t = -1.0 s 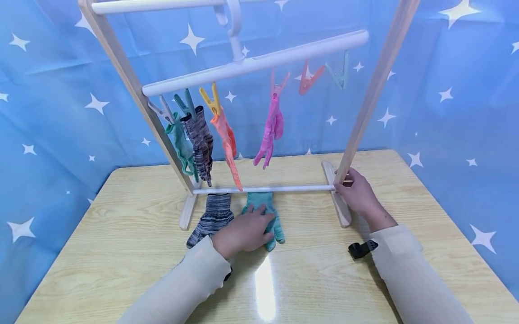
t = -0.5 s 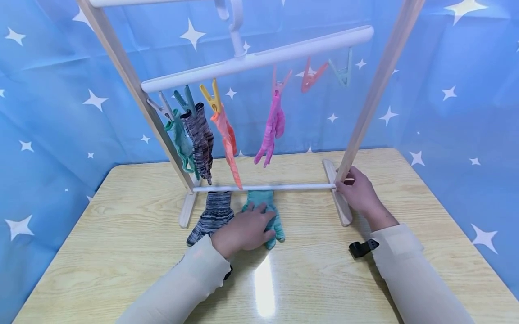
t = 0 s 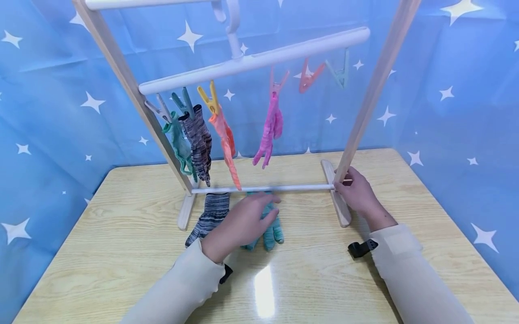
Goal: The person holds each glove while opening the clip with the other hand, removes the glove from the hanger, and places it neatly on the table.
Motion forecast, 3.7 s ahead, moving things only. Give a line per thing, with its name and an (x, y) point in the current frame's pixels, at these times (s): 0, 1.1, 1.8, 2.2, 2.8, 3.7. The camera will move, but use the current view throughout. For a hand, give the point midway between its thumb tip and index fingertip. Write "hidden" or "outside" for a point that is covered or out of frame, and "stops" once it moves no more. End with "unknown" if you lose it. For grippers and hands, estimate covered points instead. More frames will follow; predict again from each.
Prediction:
pink knit glove: (271, 129) (271, 129) (273, 120) (274, 128) (275, 141) (260, 149)
white plastic clip hanger: (252, 62) (252, 62) (252, 62) (251, 66) (249, 71) (247, 80)
left hand: (287, 206) (278, 128) (279, 117) (276, 130) (273, 145) (268, 150)

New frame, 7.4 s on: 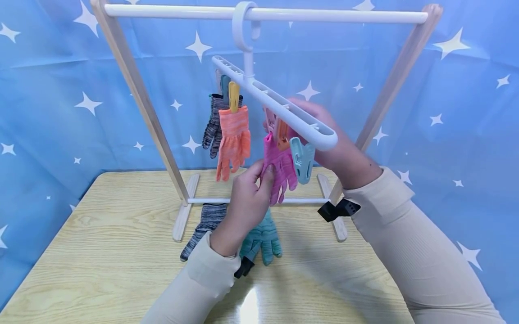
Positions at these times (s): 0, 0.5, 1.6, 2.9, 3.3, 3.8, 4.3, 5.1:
right hand: (284, 119) (278, 114) (275, 117) (272, 113) (274, 116) (271, 108) stops

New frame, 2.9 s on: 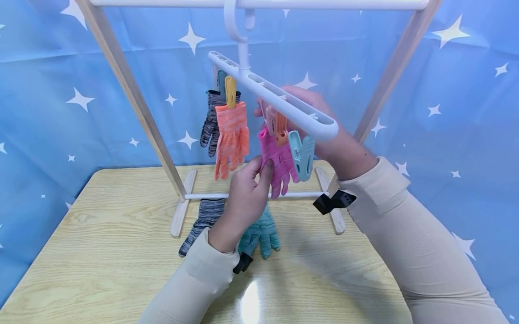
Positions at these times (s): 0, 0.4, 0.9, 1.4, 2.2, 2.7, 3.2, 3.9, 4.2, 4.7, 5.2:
pink knit glove: (278, 160) (277, 160) (281, 160) (285, 161) (287, 161) stops
white plastic clip hanger: (258, 86) (258, 85) (259, 84) (262, 83) (263, 81) (262, 79) (264, 79) (268, 74) stops
light pink clothespin: (268, 118) (268, 118) (272, 117) (275, 117) (275, 113) (276, 113) (274, 110) (279, 105) stops
right hand: (268, 106) (271, 109) (267, 101) (267, 101) (270, 99) (273, 96) (291, 94) (324, 122) (324, 141) (330, 166) (342, 172)

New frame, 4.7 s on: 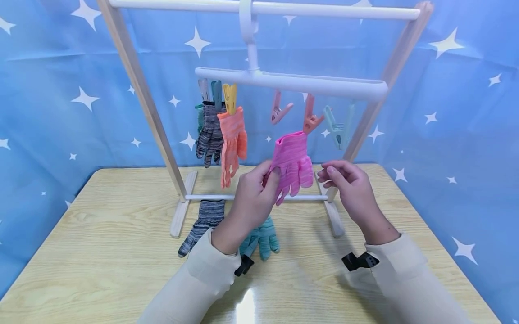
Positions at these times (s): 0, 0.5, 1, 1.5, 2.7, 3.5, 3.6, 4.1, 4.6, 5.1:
pink knit glove: (292, 164) (292, 164) (294, 165) (292, 165) (301, 177) (300, 184) (301, 184) (299, 187) (300, 194) (300, 199)
left hand: (288, 170) (289, 170) (289, 170) (288, 172) (297, 181) (299, 186) stops
right hand: (331, 168) (342, 175) (351, 177) (337, 180) (332, 190) stops

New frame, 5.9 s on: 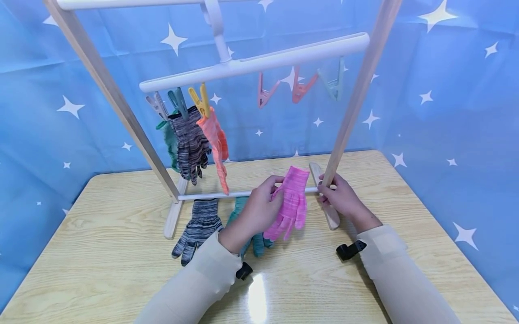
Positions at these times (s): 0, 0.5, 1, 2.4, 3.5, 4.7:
pink knit glove: (291, 202) (294, 208) (296, 211) (297, 230) (301, 231) (306, 231)
left hand: (293, 184) (295, 188) (296, 190) (300, 211) (300, 214) (311, 235)

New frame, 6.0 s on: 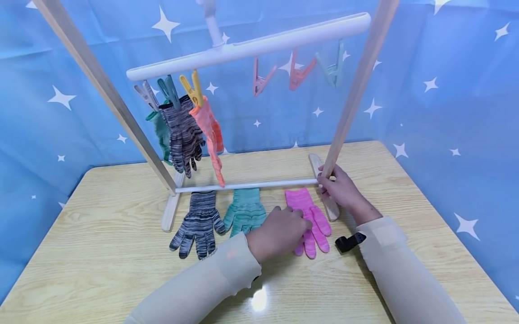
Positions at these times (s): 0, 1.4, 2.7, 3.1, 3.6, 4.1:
left hand: (313, 234) (299, 211) (259, 162) (245, 154) (231, 145) (215, 134)

